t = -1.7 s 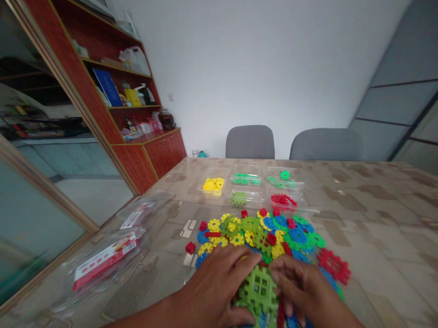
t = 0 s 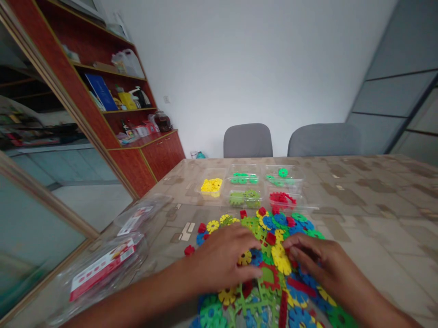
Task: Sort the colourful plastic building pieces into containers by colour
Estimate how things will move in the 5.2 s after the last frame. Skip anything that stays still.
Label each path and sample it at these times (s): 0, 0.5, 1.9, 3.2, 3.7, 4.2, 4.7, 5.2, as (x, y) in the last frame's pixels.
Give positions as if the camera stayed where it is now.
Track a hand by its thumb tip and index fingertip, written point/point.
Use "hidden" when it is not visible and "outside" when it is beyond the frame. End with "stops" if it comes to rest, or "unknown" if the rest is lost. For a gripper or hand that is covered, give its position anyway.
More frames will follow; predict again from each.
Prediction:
light green square frame piece: (252, 290) (249, 213) hidden hidden hidden hidden hidden hidden
stack of blue gear discs: hidden hidden hidden (302, 274) (302, 283) (317, 291) (322, 300) (317, 299)
left hand: (263, 274)/(262, 251) (252, 227)/(258, 201) (262, 302)/(274, 286) (263, 315)/(278, 302) (279, 321)/(280, 313) (300, 323)/(301, 300) (291, 319)/(294, 295) outside/(287, 292)
right hand: (288, 247)/(286, 260) (286, 250)/(288, 266) (309, 281)/(283, 257) (288, 265)/(289, 270) (314, 293)/(295, 276) (313, 280)/(316, 282) (331, 300)/(313, 288) (332, 311)/(309, 288)

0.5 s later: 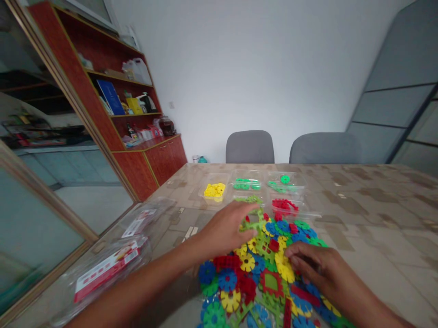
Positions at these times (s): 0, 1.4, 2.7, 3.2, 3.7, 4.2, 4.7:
stack of blue gear discs: hidden hidden (306, 283) (305, 293) (321, 301) (326, 311) (321, 310)
left hand: (256, 233)/(262, 207) (266, 310)/(278, 294) (267, 323)/(282, 310) outside/(284, 322) outside/(305, 310) outside/(298, 304) outside/(290, 302)
right hand: (289, 258)/(292, 273) (313, 291)/(286, 265) (291, 272)/(292, 279) (318, 304)/(299, 285) (317, 289)/(319, 292) (335, 311)/(316, 298) (336, 323)/(313, 298)

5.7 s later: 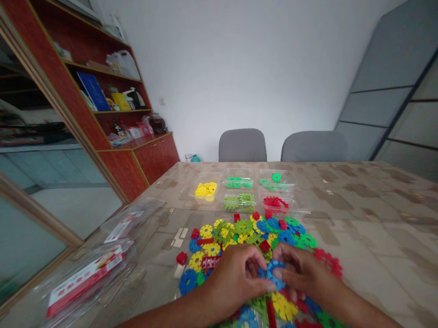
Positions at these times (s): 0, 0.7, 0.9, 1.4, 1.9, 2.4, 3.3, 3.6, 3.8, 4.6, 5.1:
clear plastic container: (274, 179) (274, 179) (274, 179) (282, 162) (246, 164) (280, 175) (274, 180) stops
stack of blue gear discs: (273, 274) (261, 268) (261, 270) (261, 268) (261, 267) (258, 262) (261, 220) (274, 172) (271, 183) stops
bunch of blue gear discs: hidden (318, 278) (318, 278) (318, 278) (318, 278) (318, 278) (318, 278) (318, 278) (318, 278) (321, 278) outside
left hand: (272, 283)/(267, 275) (266, 271)/(267, 253) (260, 273)/(265, 256) (264, 270)/(266, 257) (265, 272)/(266, 255) (260, 263)/(264, 249) (252, 243)/(245, 232) (250, 250)/(251, 243) (246, 252)/(250, 247) outside/(249, 319) (238, 313)/(243, 308)
right hand: (271, 269)/(278, 269) (309, 180)/(311, 186) (294, 178)/(295, 177) (294, 164)/(296, 164) (253, 161)/(256, 159) (293, 171)/(297, 172) (259, 211)/(261, 216) (273, 168)/(274, 167) (279, 170)/(279, 171) (323, 283)/(315, 280) outside

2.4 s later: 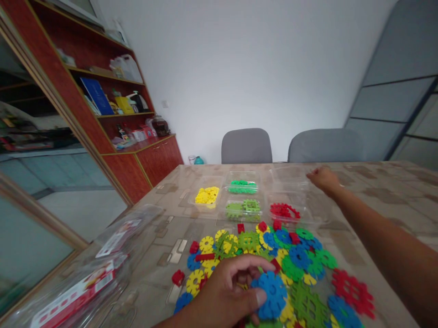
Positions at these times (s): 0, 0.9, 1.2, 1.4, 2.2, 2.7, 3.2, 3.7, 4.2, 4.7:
stack of blue gear discs: (269, 294) (270, 238) (283, 177) (279, 189) stops
bunch of blue gear discs: (344, 312) (344, 312) (344, 312) (344, 312) (347, 309) outside outside (352, 322) outside outside
left hand: (271, 298)/(274, 273) (260, 268)/(251, 251) (258, 274)/(258, 264) (253, 276)/(257, 269) outside outside outside outside outside outside
right hand: (304, 174)/(308, 175) (267, 225)/(270, 229) (281, 171)/(282, 171) (288, 174)/(288, 174) (349, 316)/(338, 311) outside unknown

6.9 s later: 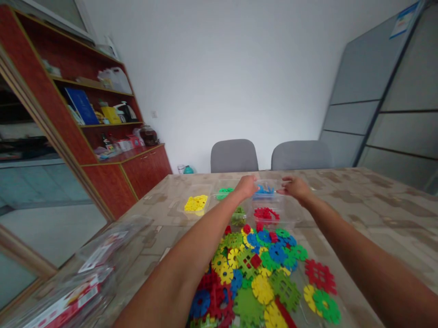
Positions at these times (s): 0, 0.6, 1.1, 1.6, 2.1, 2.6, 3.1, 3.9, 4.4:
pair of blue gear discs: hidden (270, 264) (270, 264) (280, 288) (278, 279) (293, 273) (288, 258) (295, 263) (294, 256)
blue gear disc: (201, 303) hidden hidden hidden (191, 309) (197, 299) (216, 278) (281, 263) (279, 256)
left hand: (265, 184)/(262, 180) (225, 281)/(234, 260) (223, 297)/(232, 286) (220, 286)/(230, 278) (186, 323)/(210, 281) (191, 307)/(225, 274) (215, 288)/(226, 281) (277, 273)/(280, 263) (280, 265)/(278, 252)
right hand: (275, 176)/(275, 176) (287, 249)/(276, 240) (279, 255)/(265, 252) (298, 297)/(278, 275) (287, 275)/(290, 273) (296, 270)/(296, 264) (305, 281)/(286, 249) (293, 263)/(293, 256) (292, 252)/(299, 252)

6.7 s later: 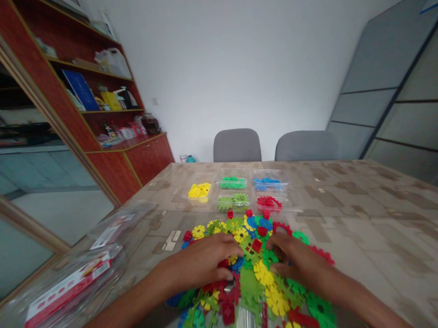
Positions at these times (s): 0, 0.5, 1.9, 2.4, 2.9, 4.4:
green gear disc: hidden hidden (273, 252) (294, 260) (289, 258) (280, 202)
green gear disc: hidden hidden hidden (191, 282) (206, 324) hidden
left hand: (231, 281)/(245, 262) (219, 268)/(224, 268) unknown
right hand: (279, 270)/(272, 256) (313, 285)/(294, 273) (273, 254)/(281, 249) (295, 260)/(297, 251) (292, 260)/(299, 258) (274, 200)/(282, 205)

